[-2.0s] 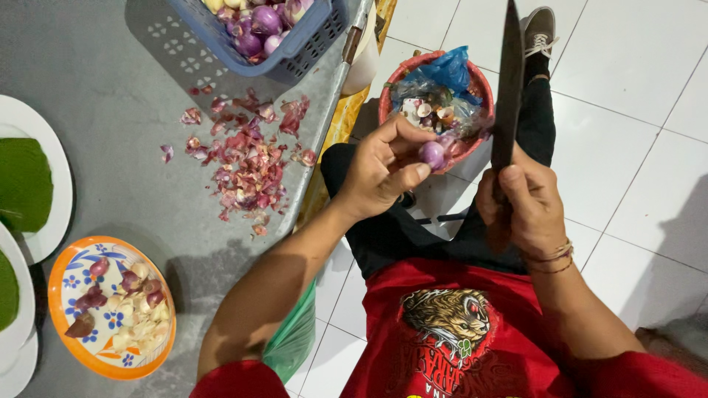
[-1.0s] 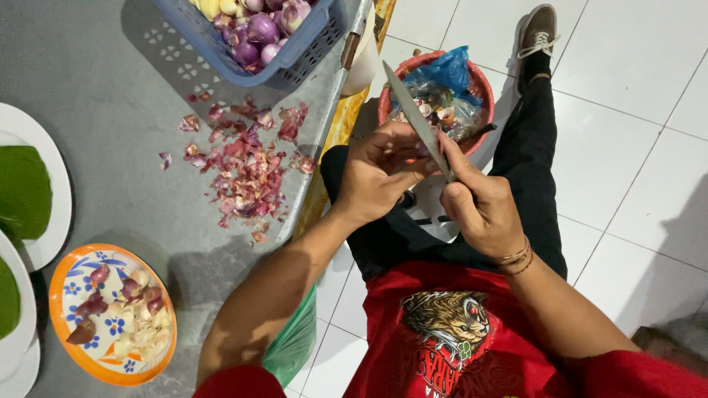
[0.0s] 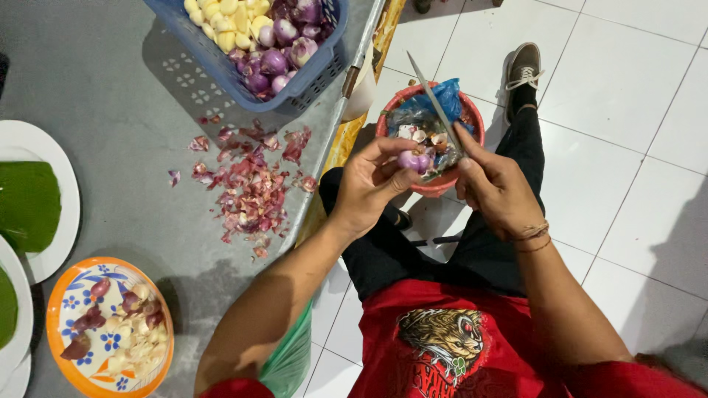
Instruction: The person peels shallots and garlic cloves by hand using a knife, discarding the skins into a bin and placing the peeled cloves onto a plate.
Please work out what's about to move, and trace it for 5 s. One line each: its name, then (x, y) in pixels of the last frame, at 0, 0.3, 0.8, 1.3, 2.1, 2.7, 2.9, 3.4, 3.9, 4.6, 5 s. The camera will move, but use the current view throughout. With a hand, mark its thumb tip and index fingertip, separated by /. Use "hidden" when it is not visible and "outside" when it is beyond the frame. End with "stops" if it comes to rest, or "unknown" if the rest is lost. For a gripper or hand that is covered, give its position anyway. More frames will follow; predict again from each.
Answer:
large kitchen knife: (447, 124) (464, 120) (408, 158) (465, 118) (411, 172) (429, 173) (419, 173) (456, 182) (417, 175) (455, 123) (408, 174)
purple shallot: (414, 161) (411, 155) (416, 149) (418, 159) (423, 159) (430, 162) (427, 163) stops
left hand: (414, 173)/(413, 149) (404, 167)/(407, 141) (409, 167)/(409, 138) (409, 170)/(415, 141) (411, 182)/(418, 146) (412, 178)/(424, 149) (413, 183)/(423, 150) (415, 180)/(424, 153) (411, 184)/(424, 148) (417, 172)/(427, 145) (421, 184)/(418, 152)
right hand: (462, 162)/(455, 126) (471, 163)/(475, 113) (433, 197)/(430, 143) (472, 172)/(462, 127) (445, 205)/(438, 158) (453, 209)/(448, 150) (446, 211)/(441, 153) (454, 199)/(444, 150) (441, 211)/(439, 155) (461, 175)/(469, 126) (437, 211)/(437, 150)

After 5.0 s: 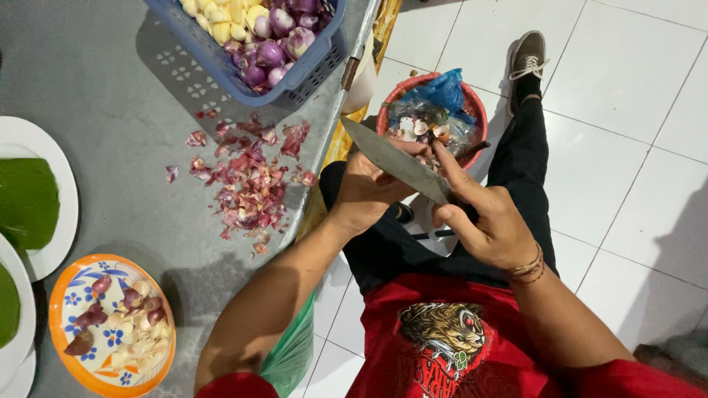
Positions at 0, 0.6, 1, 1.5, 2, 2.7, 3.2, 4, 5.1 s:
large kitchen knife: (409, 171) (408, 174) (412, 186) (412, 186) (456, 129) (409, 184) (436, 157) (408, 176) (446, 176)
purple shallot: (424, 164) (423, 167) (422, 170) (423, 171) (421, 172) (416, 169) (419, 172) (419, 161) (418, 150)
left hand: (421, 182)/(419, 149) (420, 188)/(422, 155) (420, 189)/(422, 156) (422, 193)/(426, 159) (423, 189)/(427, 155) (420, 197)/(407, 164) (419, 189)/(413, 163) (420, 186)/(420, 150) (418, 168)/(418, 137)
right hand: (438, 209)/(439, 148) (443, 210)/(435, 167) (446, 219)/(438, 165) (449, 218)/(439, 169) (471, 182)/(459, 142) (443, 220)/(434, 166) (455, 200)/(446, 156) (441, 212)/(435, 161) (457, 201)/(456, 139)

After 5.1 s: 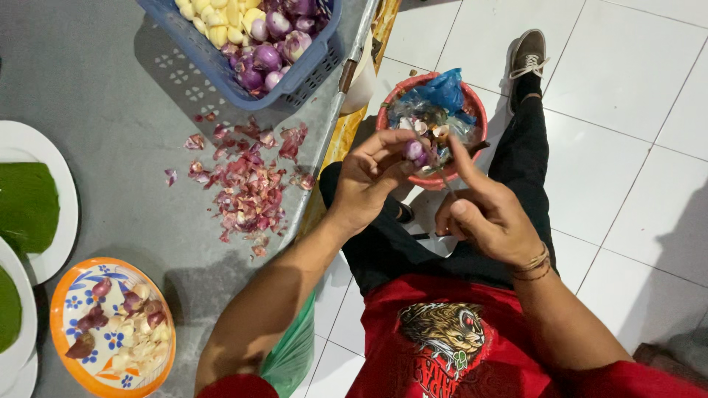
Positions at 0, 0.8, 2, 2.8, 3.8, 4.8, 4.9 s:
large kitchen knife: (442, 177) (469, 112) (409, 178) (458, 123) (440, 192) (450, 218) (451, 215)
purple shallot: (415, 151) (409, 156) (416, 162) (416, 168) (215, 91) hidden hidden
left hand: (415, 169)/(415, 138) (405, 175)/(400, 147) (422, 185)/(408, 158) (409, 181)/(420, 150) (237, 104)/(223, 77) (69, 350)/(34, 329) (62, 340)/(34, 320)
right hand: (454, 202)/(452, 140) (476, 155)/(487, 111) (443, 209)/(432, 157) (465, 163)/(447, 135) (435, 188)/(431, 191) (451, 192)/(432, 204) (452, 188)/(431, 202)

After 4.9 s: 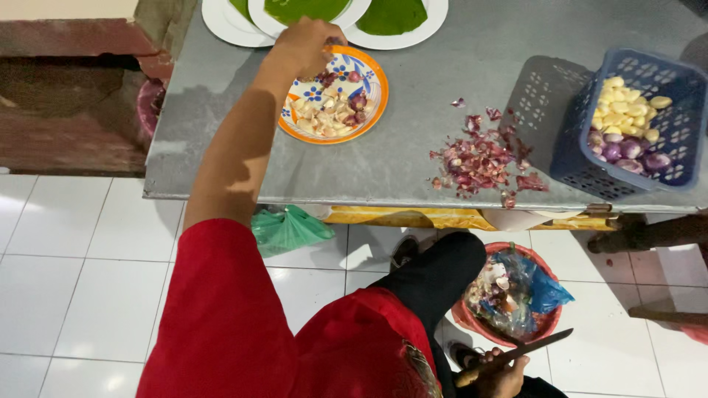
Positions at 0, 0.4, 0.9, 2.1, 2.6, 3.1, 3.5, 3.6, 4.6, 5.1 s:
large kitchen knife: (513, 354) (512, 353) (563, 362) (651, 336) (648, 336) (675, 351) (661, 353) (681, 369) (662, 357) outside
small pinkish-red shallot: (354, 76) (363, 36) (615, 230) hidden hidden (663, 314) (669, 323) (668, 325) (673, 343) (676, 353)
left hand: (327, 67)/(343, 46) (372, 43)/(375, 33) (617, 253)/(648, 234) (668, 345)/(700, 338) (655, 342)/(671, 338) (667, 323)/(690, 322) (668, 327)/(700, 326) (673, 332)/(703, 329) (670, 371)/(701, 363) (678, 359)/outside
right hand: (544, 345)/(514, 330) (536, 344)/(506, 334) (564, 370)/(577, 352) (641, 371)/(686, 350) (643, 367)/(695, 355) (648, 377)/(670, 357) (637, 372)/(665, 356) (653, 385)/(691, 370) (649, 395)/(702, 377) outside

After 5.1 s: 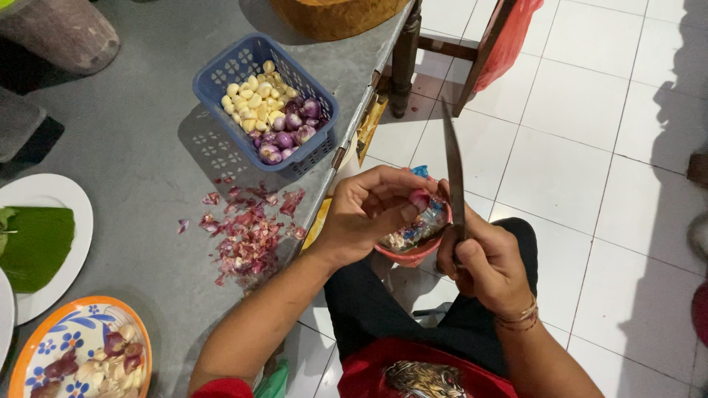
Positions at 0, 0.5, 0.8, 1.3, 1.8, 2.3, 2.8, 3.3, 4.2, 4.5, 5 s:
large kitchen knife: (456, 188) (414, 214) (430, 194) (445, 178) (416, 202) (410, 204) (412, 211) (454, 185) (416, 205) (439, 190) (434, 185)
left hand: (416, 212)/(422, 185) (417, 224)/(427, 192) (422, 220)/(424, 180) (410, 203)/(416, 177) (413, 215)/(412, 183) (415, 218)/(411, 181) (418, 220)/(413, 188) (413, 210)/(415, 189) (419, 217)/(406, 200) (413, 212)/(410, 189) (410, 210)/(416, 181)
right hand: (464, 240)/(446, 186) (437, 250)/(440, 193) (443, 239)/(439, 191) (452, 225)/(453, 174) (435, 243)/(434, 186) (433, 245)/(430, 194) (435, 247)/(432, 195) (459, 239)/(441, 189) (435, 245)/(433, 195) (450, 242)/(435, 194) (447, 220)/(440, 184)

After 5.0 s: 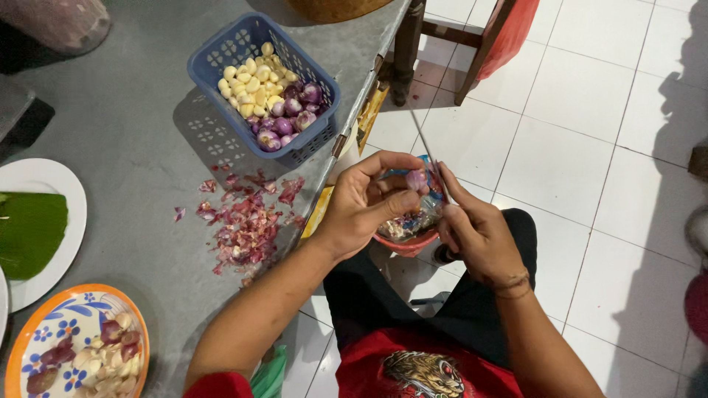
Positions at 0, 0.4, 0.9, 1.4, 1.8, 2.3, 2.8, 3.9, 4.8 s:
large kitchen knife: (436, 171) (405, 156) (413, 206) (409, 205) (461, 161) (439, 184) (412, 208) (412, 202) (416, 211)
small pinkish-red shallot: (417, 180) (418, 182) (424, 191) (424, 193) (418, 197) (418, 189) (422, 193) hidden (427, 195)
left hand: (411, 198)/(417, 168) (412, 196)/(421, 169) (416, 214)/(423, 178) (415, 213)/(422, 183) (410, 203)/(423, 179) (416, 200)/(425, 177) (417, 216)/(424, 182) (418, 217)/(426, 184) (423, 225)/(428, 188)
right hand: (449, 208)/(442, 170) (428, 212)/(428, 180) (444, 242)/(442, 179) (440, 236)/(437, 187) (469, 216)/(448, 172) (456, 227)/(458, 168) (438, 241)/(438, 186) (440, 237)/(440, 191) (441, 247)/(443, 190)

